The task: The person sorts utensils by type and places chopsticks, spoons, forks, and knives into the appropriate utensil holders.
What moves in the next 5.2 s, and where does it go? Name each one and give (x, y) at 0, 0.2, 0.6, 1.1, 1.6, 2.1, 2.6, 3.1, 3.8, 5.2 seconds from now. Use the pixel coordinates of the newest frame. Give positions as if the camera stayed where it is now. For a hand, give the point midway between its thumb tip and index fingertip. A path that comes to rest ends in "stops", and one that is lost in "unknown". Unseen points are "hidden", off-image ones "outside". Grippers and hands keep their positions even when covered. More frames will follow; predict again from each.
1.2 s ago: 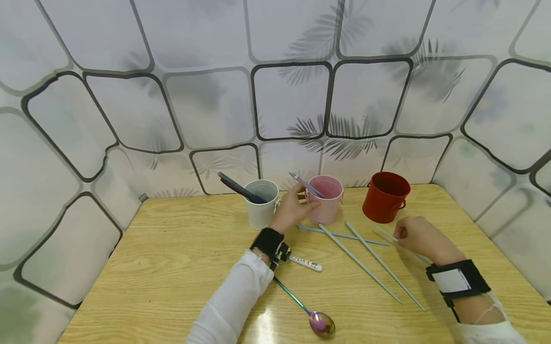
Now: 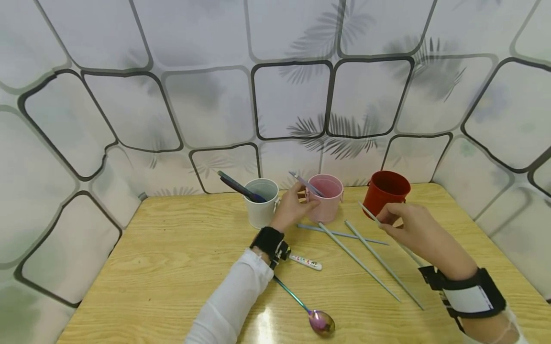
thin pale green chopstick: (389, 233) (382, 230) (360, 200) (344, 179) (320, 170) (309, 174) (309, 183) (308, 186) (308, 186) hidden
right hand: (379, 226) (371, 221) (359, 197) (351, 169) (319, 165) (308, 174) (305, 178) (314, 178) (365, 179) (352, 207)

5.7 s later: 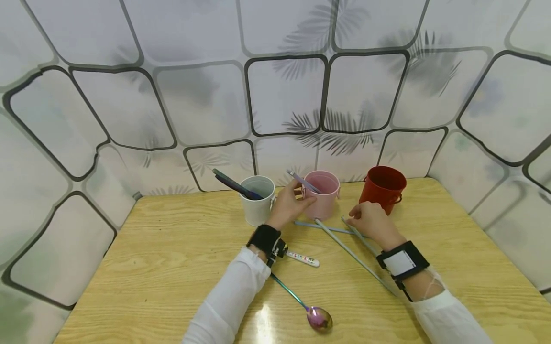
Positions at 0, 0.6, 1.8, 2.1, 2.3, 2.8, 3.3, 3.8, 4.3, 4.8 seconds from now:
light green chopstick: (372, 249) (371, 249) (354, 205) (353, 200) (353, 197) (353, 190) (354, 183) (351, 169) (329, 164) (314, 171)
right hand: (347, 219) (348, 225) (353, 205) (354, 200) (353, 196) (352, 187) (355, 182) (353, 165) (330, 158) (310, 165)

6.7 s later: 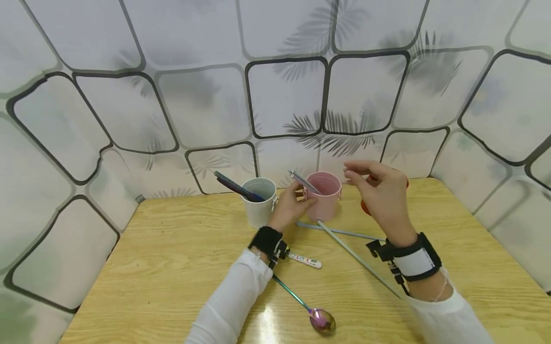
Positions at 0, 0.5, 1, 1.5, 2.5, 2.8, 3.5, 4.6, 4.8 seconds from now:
light green chopstick: (357, 258) (357, 258) (357, 258) (357, 258) (357, 258) (353, 254) (352, 254) (327, 226) (327, 225)
right hand: (344, 170) (351, 181) (339, 193) (333, 201) (327, 225) (327, 232) (329, 233) (330, 226) (330, 225)

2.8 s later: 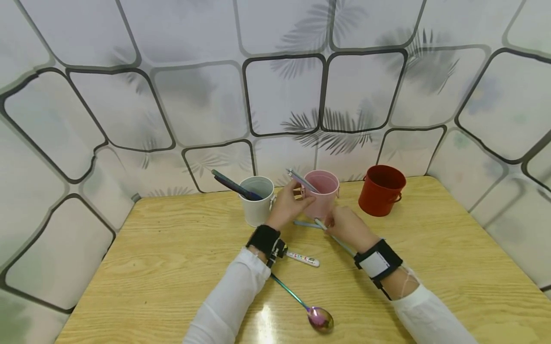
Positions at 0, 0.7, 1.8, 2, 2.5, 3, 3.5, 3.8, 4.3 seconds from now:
light green chopstick: (350, 252) (350, 253) (325, 224) (325, 223) (329, 217) (332, 203) (343, 192) (348, 173) (318, 160)
right hand: (325, 230) (326, 232) (328, 225) (328, 223) (327, 217) (329, 204) (341, 183) (348, 171) (322, 156)

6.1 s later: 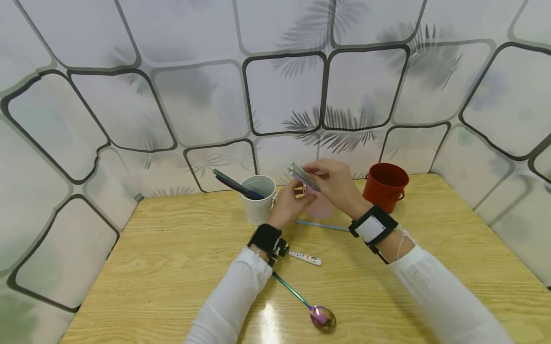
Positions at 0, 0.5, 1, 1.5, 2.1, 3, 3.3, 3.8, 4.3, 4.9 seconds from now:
light blue chopstick: (341, 229) (341, 229) (341, 229) (341, 229) (341, 229) (341, 229) (341, 229) (341, 229) (320, 224) (319, 225)
right hand: (305, 173) (312, 176) (319, 183) (322, 186) (319, 194) (321, 216) (320, 221) stops

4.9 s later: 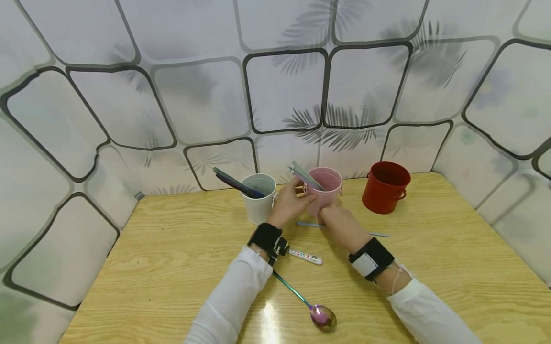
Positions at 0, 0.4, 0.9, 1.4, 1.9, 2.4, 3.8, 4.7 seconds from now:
light blue chopstick: (320, 226) (323, 227) (329, 227) (333, 221) (332, 217) (331, 212) (351, 178) (323, 181)
right hand: (321, 224) (323, 225) (332, 226) (336, 222) (335, 217) (326, 211) (349, 177) (325, 180)

